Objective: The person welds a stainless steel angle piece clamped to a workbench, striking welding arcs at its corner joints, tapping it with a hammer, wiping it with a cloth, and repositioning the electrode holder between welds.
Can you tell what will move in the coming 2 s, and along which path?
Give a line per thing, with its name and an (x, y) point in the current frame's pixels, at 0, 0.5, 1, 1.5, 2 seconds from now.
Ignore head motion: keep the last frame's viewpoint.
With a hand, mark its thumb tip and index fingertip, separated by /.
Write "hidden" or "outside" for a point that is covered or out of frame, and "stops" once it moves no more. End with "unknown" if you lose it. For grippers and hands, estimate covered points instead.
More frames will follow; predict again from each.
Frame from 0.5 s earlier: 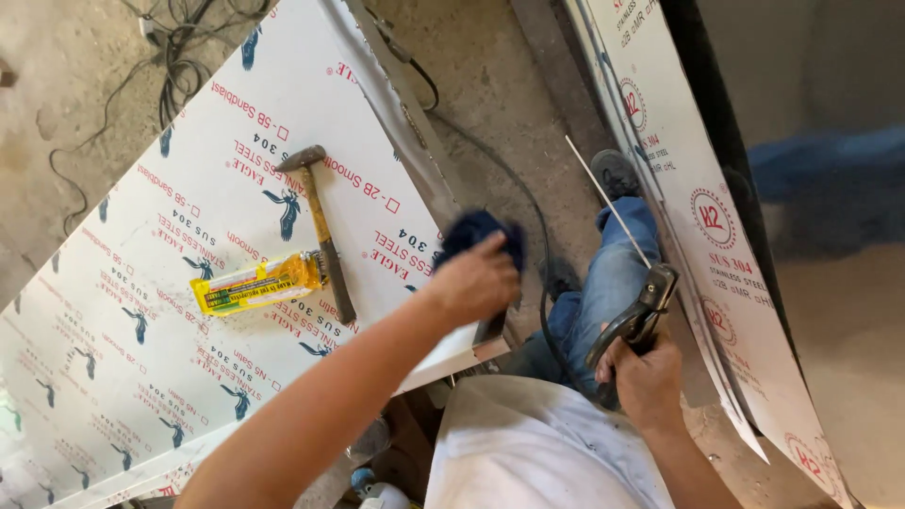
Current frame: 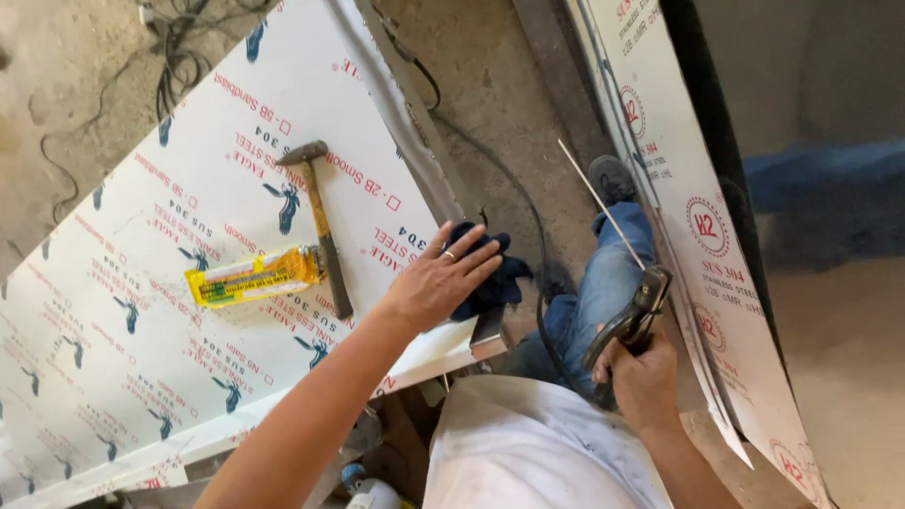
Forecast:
dark blue cloth: (484, 269) (471, 238) (484, 256) (476, 254) (483, 271)
left hand: (470, 288)/(503, 259) (466, 227)/(484, 211) (463, 288)/(493, 264) (473, 272)/(477, 271) (485, 282)/(488, 282)

